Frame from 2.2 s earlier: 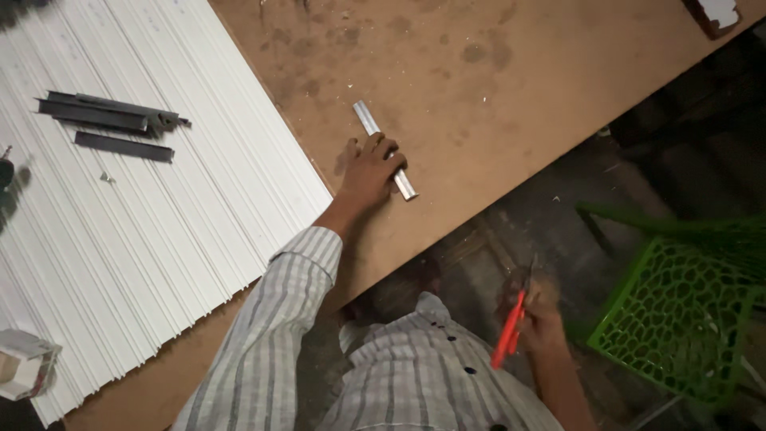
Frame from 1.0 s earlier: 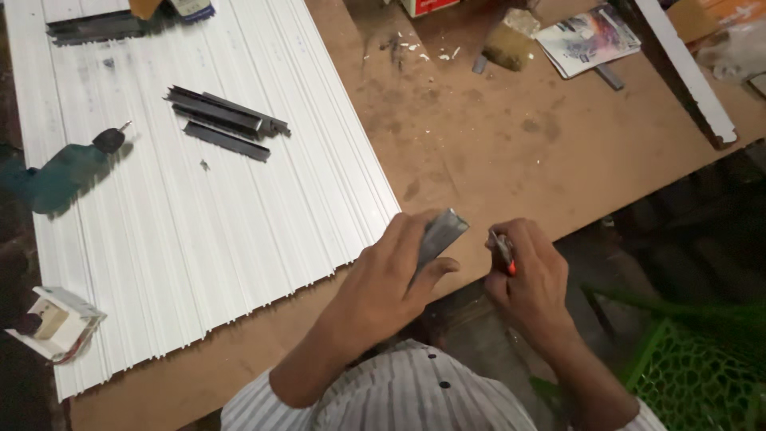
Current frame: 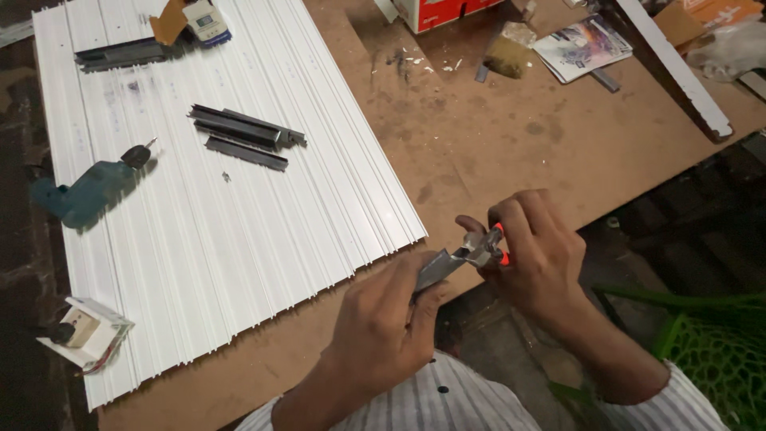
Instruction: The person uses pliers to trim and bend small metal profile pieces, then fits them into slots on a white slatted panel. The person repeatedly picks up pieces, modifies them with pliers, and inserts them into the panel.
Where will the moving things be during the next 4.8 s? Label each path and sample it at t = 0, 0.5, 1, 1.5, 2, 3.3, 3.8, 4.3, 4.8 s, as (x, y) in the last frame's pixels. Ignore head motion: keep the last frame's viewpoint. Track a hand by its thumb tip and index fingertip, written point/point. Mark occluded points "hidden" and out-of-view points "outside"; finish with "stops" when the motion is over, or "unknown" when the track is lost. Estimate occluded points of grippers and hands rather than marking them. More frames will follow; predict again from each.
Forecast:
red-handled pliers: (493, 245) (502, 253) (497, 252) (498, 251) (495, 251) (508, 265) (510, 259) (504, 265) (505, 276)
short grey metal profile: (419, 281) (427, 291) (422, 287) (426, 284) (427, 283) (442, 299) (441, 286) (437, 283) (404, 296)
left hand: (440, 287)/(434, 256) (451, 295)/(446, 268) (442, 298)/(426, 272) (447, 296)/(429, 274) (448, 296)/(427, 282) (462, 312)/(439, 297) (464, 299)/(439, 295) (456, 294)/(435, 283) (424, 282)/(411, 279)
right hand: (461, 221)/(499, 225) (479, 224)/(506, 228) (500, 240)/(511, 235) (506, 246)/(503, 233) (505, 248)/(508, 239) (513, 263)/(522, 257) (522, 263)/(529, 252) (508, 282)/(518, 267) (515, 302)/(519, 291)

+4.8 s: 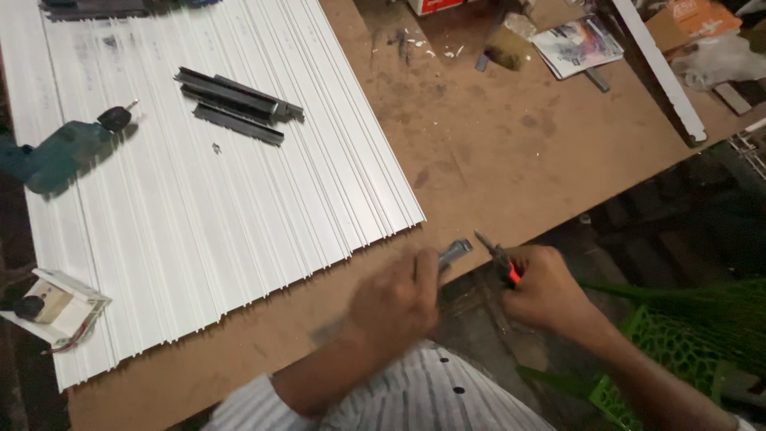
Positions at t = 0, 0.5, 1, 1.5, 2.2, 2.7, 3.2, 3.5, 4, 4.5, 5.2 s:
red-handled pliers: (504, 262) (529, 254) (496, 236) (494, 239) (489, 242) (485, 244) (480, 243) (484, 240) (543, 229) (493, 236) (463, 193)
short grey metal profile: (413, 278) (382, 248) (355, 289) (359, 281) (366, 284) (369, 284) (366, 285) (380, 282) (383, 267) (350, 266) (325, 291)
left hand: (433, 264)/(421, 260) (398, 250)/(377, 239) (406, 262)/(401, 246) (393, 263)/(406, 213) (402, 264)/(410, 210) (407, 265)/(417, 213) (404, 267)/(409, 219) (415, 272)/(422, 224) (415, 253)/(413, 216) (369, 262)/(362, 252) (338, 293)/(330, 282)
right hand: (512, 287)/(516, 277) (518, 277)/(525, 259) (505, 254)/(507, 229) (496, 262)/(504, 235) (487, 266)/(498, 235) (484, 263)/(493, 233) (488, 256)/(498, 243) (485, 257)/(497, 250) (519, 259)/(535, 239) (482, 234)/(486, 235) (447, 205)/(461, 180)

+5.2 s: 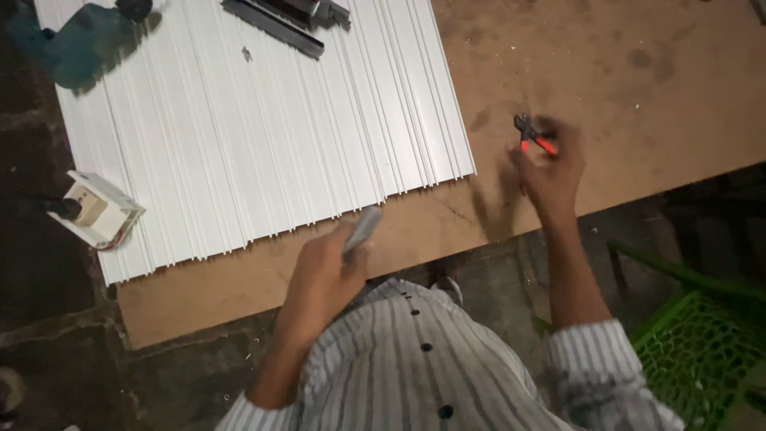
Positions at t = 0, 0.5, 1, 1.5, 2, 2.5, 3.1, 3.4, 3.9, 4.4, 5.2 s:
short grey metal profile: (356, 242) (352, 257) (468, 243) (466, 237) (463, 235) (449, 225) (431, 194) (428, 188) hidden hidden hidden
left hand: (368, 246)/(362, 232) (398, 265)/(390, 256) (336, 221)/(331, 190) (281, 236)/(279, 215) (271, 234)/(269, 214) (287, 246)/(289, 224) (296, 256)/(297, 237) (276, 255)/(274, 237) (272, 261)/(273, 242) (279, 257)/(279, 240) (271, 332)/(264, 326)
right hand: (510, 154)/(536, 126) (430, 258)/(433, 248) (511, 290)/(506, 288) (497, 288)/(496, 283) (488, 284)/(489, 281) (466, 268)/(462, 261) (435, 223)/(430, 216) (425, 201)/(426, 184) (425, 196)/(428, 173) (445, 195)/(447, 178) (312, 65)/(314, 31)

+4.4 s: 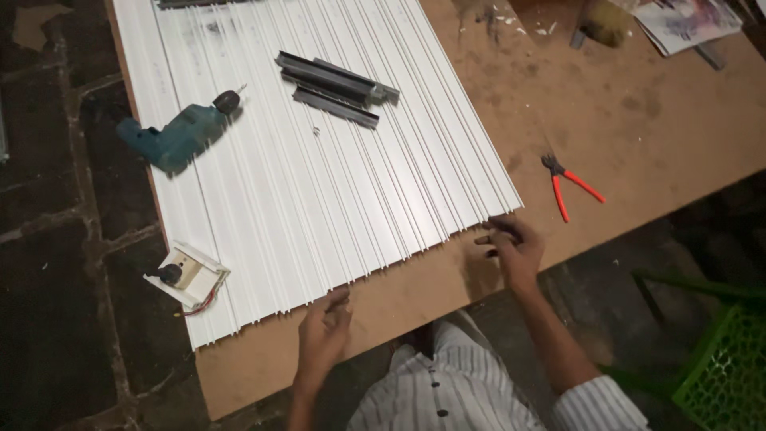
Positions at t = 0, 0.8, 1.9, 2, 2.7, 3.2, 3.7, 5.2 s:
short grey metal profile: (335, 108) (326, 112) (459, 268) (477, 290) (459, 301) (452, 290) (449, 289) (438, 251)
left hand: (346, 309)/(343, 293) (334, 394)/(323, 390) (306, 307)/(305, 295) (286, 312)/(285, 301) (293, 326)/(296, 312) (276, 334)/(279, 322) (271, 332)/(274, 319) (267, 350)/(267, 339)
right hand: (492, 233)/(490, 218) (356, 140)/(357, 114) (492, 311)/(482, 312) (502, 340)/(493, 343) (487, 339)/(481, 340) (475, 329)/(465, 328) (471, 327)/(462, 324) (443, 255)/(439, 243)

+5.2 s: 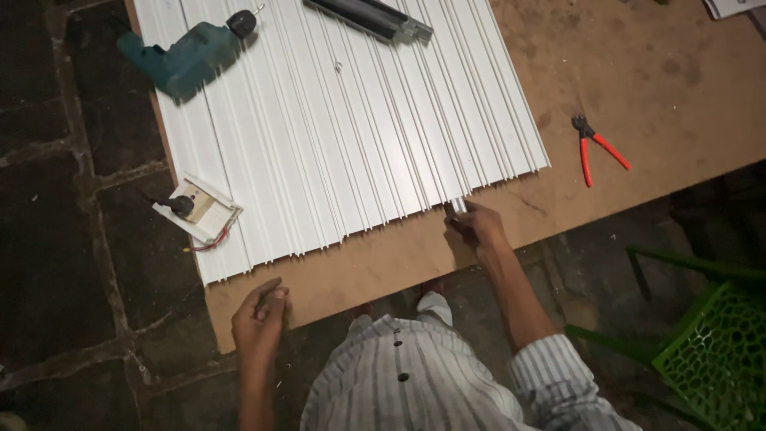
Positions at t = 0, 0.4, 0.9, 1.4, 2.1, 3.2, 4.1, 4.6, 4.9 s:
short grey metal profile: hidden hidden hidden hidden hidden (442, 128) (472, 251) (443, 267) (432, 253)
left hand: (280, 292)/(279, 282) (288, 274)/(287, 263) (295, 268)/(293, 257) (289, 269)/(288, 261) (268, 288)/(267, 281) (267, 295)/(265, 287) (286, 303)/(286, 291) (335, 304)/(336, 293) (309, 309)/(308, 297)
right hand: (460, 212)/(456, 200) (464, 211)/(458, 199) (463, 196)/(461, 191) (467, 195)/(467, 192) (471, 103)/(480, 101) (486, 150)/(484, 147) (508, 300)/(502, 287) (483, 306)/(472, 294) (464, 294)/(452, 279)

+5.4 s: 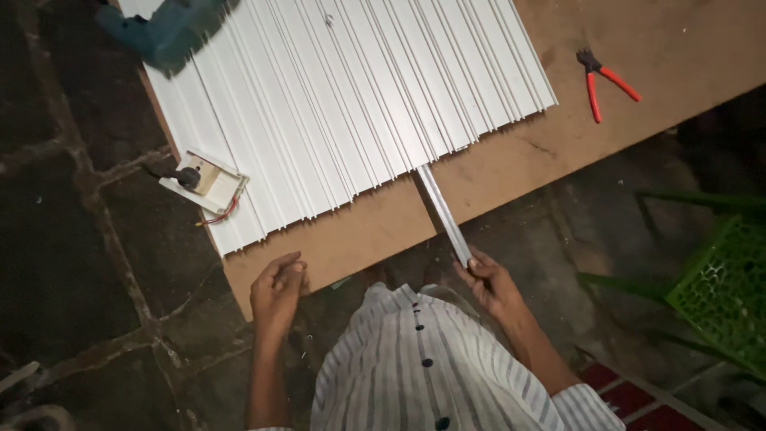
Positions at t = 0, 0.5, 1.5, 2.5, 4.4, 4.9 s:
short grey metal profile: (445, 215) (444, 191) (436, 171) hidden hidden hidden
short grey metal profile: hidden hidden hidden hidden outside (362, 23)
left hand: (298, 266)/(299, 255) (282, 272)/(282, 260) (267, 272)/(267, 261) (264, 270)/(263, 259) unknown
right hand: (471, 260)/(460, 245) (460, 213)/(448, 202) (436, 178)/(440, 168) (448, 160)/(452, 168) outside (400, 53)/(410, 50)

